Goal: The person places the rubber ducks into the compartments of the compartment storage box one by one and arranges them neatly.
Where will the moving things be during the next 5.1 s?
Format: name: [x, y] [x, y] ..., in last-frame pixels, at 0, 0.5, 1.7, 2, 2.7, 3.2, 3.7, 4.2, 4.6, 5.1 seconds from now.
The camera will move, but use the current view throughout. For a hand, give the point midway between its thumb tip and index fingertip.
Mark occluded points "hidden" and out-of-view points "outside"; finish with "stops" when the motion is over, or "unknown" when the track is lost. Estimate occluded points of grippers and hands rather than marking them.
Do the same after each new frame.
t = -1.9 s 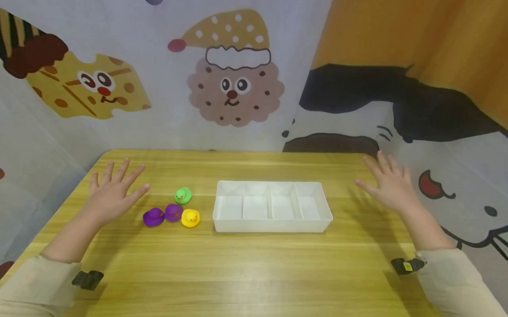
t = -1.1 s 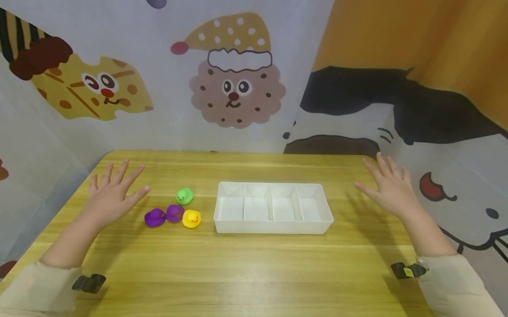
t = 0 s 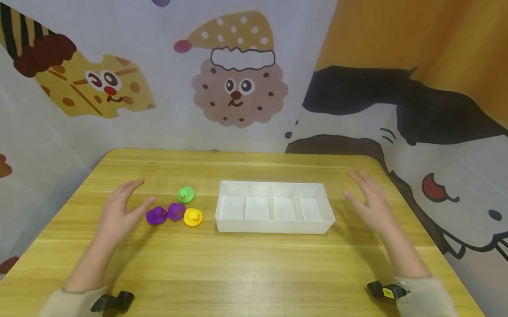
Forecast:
purple rubber duck: [156, 216] [156, 216] [158, 215] [158, 215] [155, 210] [160, 208] [169, 203] [186, 199] [204, 198] [226, 198]
left hand: [148, 190] [156, 203] [159, 213] [158, 214] [155, 209] [160, 208] [169, 202] [186, 199] [204, 198] [228, 198]
right hand: [349, 182] [341, 189] [332, 199] stops

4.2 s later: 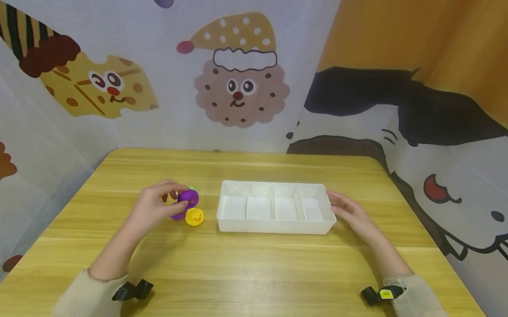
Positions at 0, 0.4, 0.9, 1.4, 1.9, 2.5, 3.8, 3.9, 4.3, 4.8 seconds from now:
purple rubber duck: [188, 198] [206, 198] [228, 198] [251, 197] [270, 199] [289, 194] [312, 195] [312, 196] [312, 199] [312, 203]
left hand: [188, 198] [206, 198] [230, 198] [253, 198] [273, 199] [293, 194] [317, 195] [317, 196] [317, 199] [317, 203]

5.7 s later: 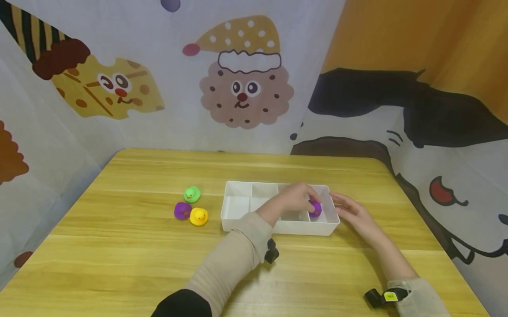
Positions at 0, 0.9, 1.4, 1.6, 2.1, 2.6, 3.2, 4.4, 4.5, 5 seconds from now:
left hand: [319, 207] [320, 209] [321, 206] [320, 204] [317, 200] [302, 200] [273, 200] [206, 197] [202, 197] [187, 197]

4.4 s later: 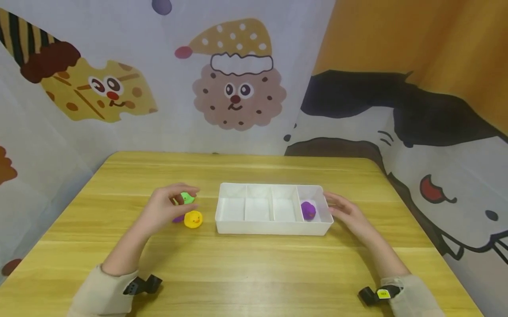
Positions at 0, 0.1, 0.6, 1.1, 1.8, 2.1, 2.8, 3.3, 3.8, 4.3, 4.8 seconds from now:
purple rubber duck: [178, 217] [178, 217] [178, 217] [178, 217] [177, 213] [177, 214] [174, 208] [177, 202] [189, 202] [211, 201] [238, 204]
left hand: [200, 199] [196, 199] [181, 199] [176, 206] [178, 211] [179, 213] [175, 208] [176, 201] [190, 202] [212, 203] [240, 205]

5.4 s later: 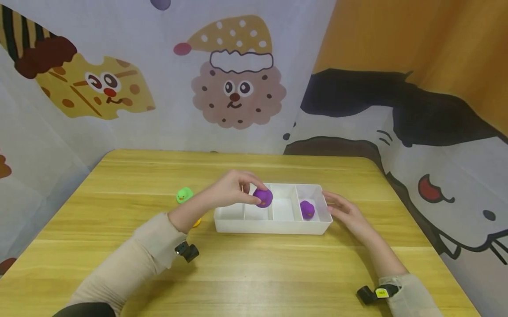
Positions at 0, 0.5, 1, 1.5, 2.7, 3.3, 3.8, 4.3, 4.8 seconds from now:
purple rubber duck: [263, 197] [278, 197] [285, 201] [286, 206] [282, 208] stops
left hand: [265, 198] [280, 197] [289, 202] [290, 207] [287, 207] [287, 206] [281, 199] [266, 200] [238, 198]

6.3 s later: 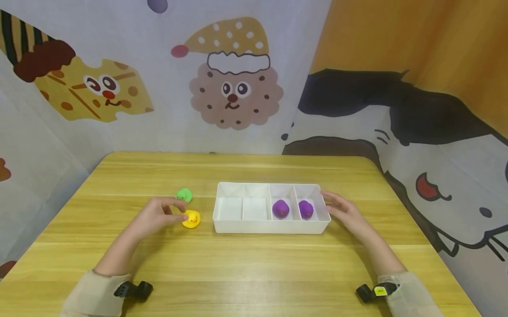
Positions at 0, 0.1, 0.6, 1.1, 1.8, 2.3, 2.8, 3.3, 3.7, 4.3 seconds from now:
yellow rubber duck: [191, 218] [191, 218] [192, 219] [192, 219] [192, 214] [194, 209] [209, 201] [229, 198] [240, 199] [252, 200]
left hand: [188, 213] [189, 215] [192, 217] [194, 219] [193, 213] [195, 209] [211, 201] [231, 199] [242, 198] [255, 199]

